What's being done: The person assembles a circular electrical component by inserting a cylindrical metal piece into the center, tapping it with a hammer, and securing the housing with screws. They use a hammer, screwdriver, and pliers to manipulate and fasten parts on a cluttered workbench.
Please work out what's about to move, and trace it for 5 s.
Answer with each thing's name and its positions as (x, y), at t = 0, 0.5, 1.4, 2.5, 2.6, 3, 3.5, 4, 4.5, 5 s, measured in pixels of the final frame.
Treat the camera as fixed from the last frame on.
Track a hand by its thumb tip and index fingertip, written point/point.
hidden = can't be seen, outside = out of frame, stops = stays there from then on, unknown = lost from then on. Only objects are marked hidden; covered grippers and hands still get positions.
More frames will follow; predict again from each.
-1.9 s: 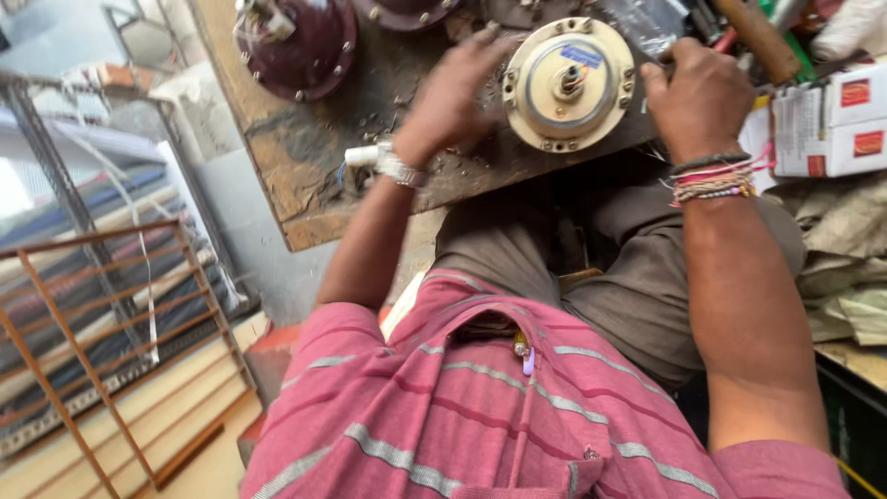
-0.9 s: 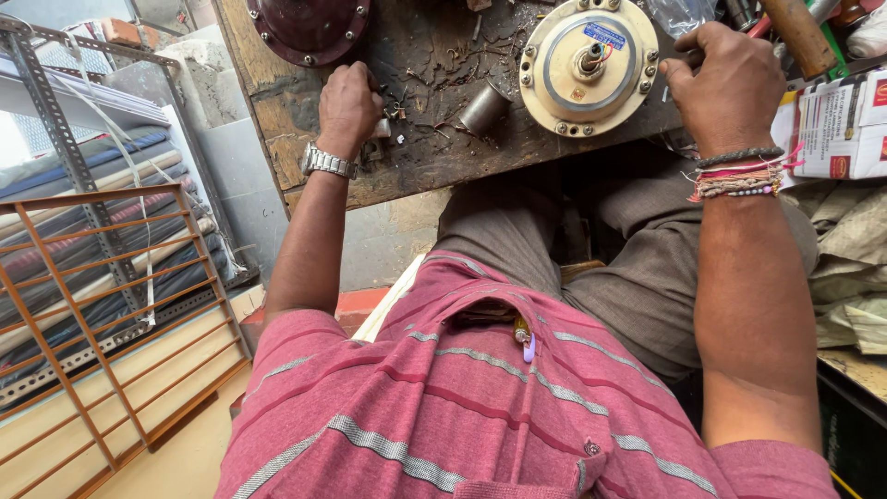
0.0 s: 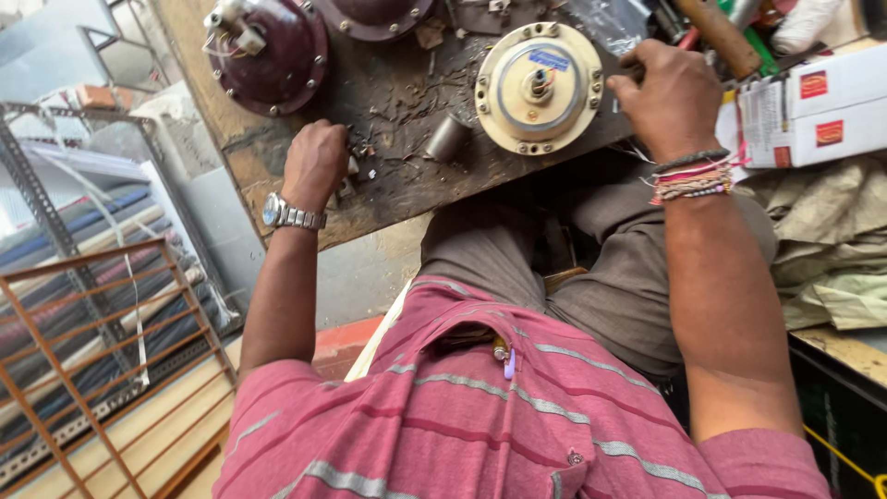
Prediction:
small metal screw: hidden hidden (609, 8) (609, 15) (612, 14) (621, 11) (593, 60) (591, 65) (592, 67) hidden
left hand: (338, 144)/(340, 146) (480, 52)/(481, 45) (596, 7)/(602, 10) (600, 13)/(617, 4) (592, 15)/(610, 8) (511, 97)/(540, 9) (544, 142)/(533, 28) (553, 134)/(538, 31) stops
right hand: (614, 79)/(629, 67) (587, 45)/(591, 25) (607, 14)/(613, 11) (610, 11)/(621, 8) (609, 11)/(620, 8) (618, 16)/(624, 12) (600, 56)/(599, 53) (593, 68)/(601, 62) (596, 66)/(605, 66) (593, 68)/(604, 70)

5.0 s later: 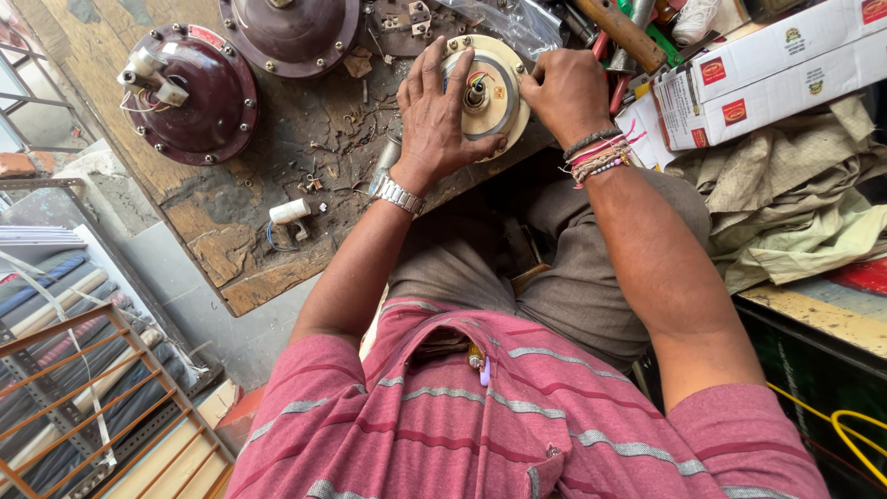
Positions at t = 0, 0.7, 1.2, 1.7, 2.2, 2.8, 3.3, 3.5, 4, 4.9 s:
black-handled screwdriver: hidden hidden outside (592, 23) (593, 35) (603, 34) (563, 38) (562, 30) (565, 31) (578, 34)
right hand: (523, 76)/(533, 76) (557, 11)/(567, 13) (543, 18)/outside (621, 18)/outside (607, 26)/outside (597, 25)/outside (549, 45)/outside (537, 26)/outside (544, 46)/outside (545, 34)/outside

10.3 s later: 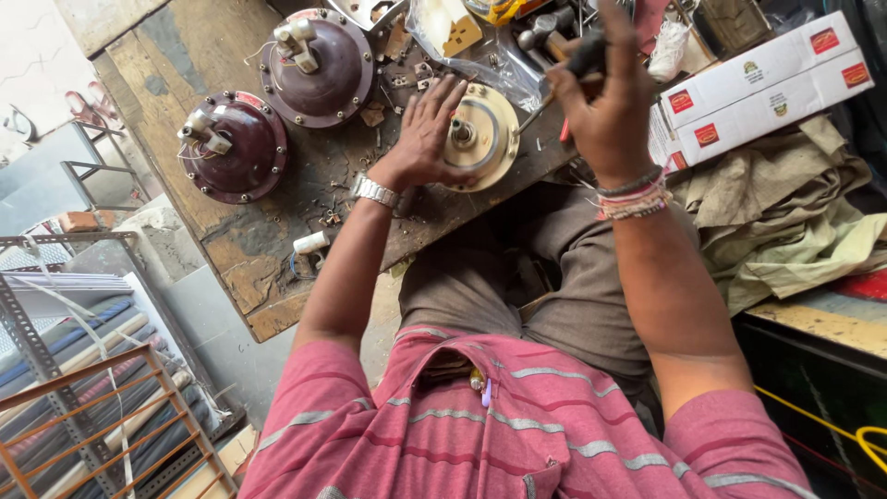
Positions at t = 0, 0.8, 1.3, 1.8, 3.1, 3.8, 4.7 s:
black-handled screwdriver: (571, 72) (565, 73) (556, 77) (550, 56) (545, 56) (545, 71) (547, 63)
left hand: (477, 185)/(464, 82) (494, 181)/(466, 90) stops
right hand: (544, 66)/(594, 2) (556, 76)/(585, 26) (543, 80)/(565, 34) (522, 66)/outside (521, 67)/(541, 2) (533, 77)/(546, 17) (528, 75)/(537, 18)

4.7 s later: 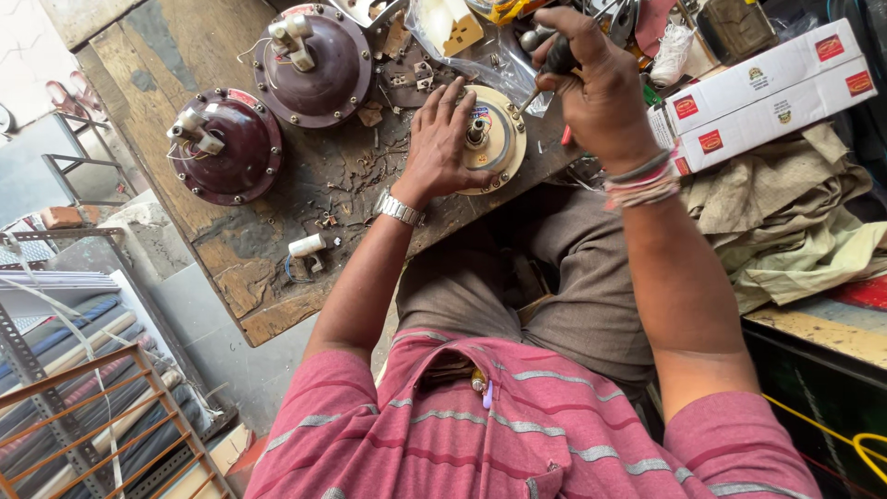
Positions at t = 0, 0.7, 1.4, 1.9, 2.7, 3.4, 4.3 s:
black-handled screwdriver: (552, 67) (542, 60) (561, 78) (539, 105) (534, 129) stops
left hand: (492, 183)/(471, 90) (493, 182)/(473, 91) (489, 183)/(467, 87) (314, 175)/(308, 168) (329, 221)/(324, 218) (335, 218)/(326, 215) (483, 66)/(494, 59)
right hand: (530, 77)/(542, 20) (541, 68)/(542, 25) (565, 74)/(606, 43) (565, 147)/(558, 119) (580, 127)/(579, 95) (570, 128)/(567, 92) (508, 85)/(511, 73)

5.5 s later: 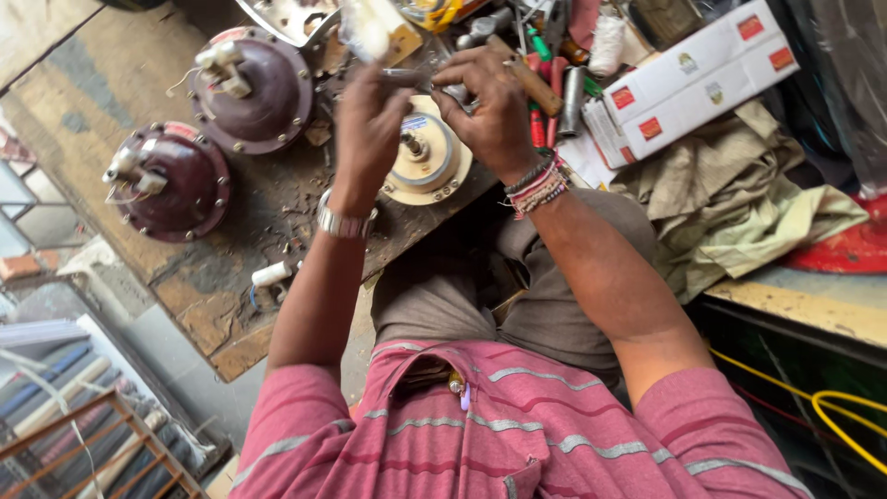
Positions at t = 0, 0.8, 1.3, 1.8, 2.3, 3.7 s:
black-handled screwdriver: (475, 137) (475, 137) (475, 137) (475, 137) (474, 115) (474, 109)
small metal screw: (430, 86) (455, 94) (469, 116) (468, 118) hidden hidden
left hand: (402, 91)/(397, 53) (447, 191)/(403, 109) (464, 189)/(421, 114) (465, 189)/(425, 115) (463, 187)/(416, 109) (464, 189)/(418, 106)
right hand: (435, 92)/(438, 78) (458, 90)/(461, 80) (471, 114)/(476, 106) (468, 119)/(480, 111) (500, 145)/(515, 104) (524, 62)/(600, 2)

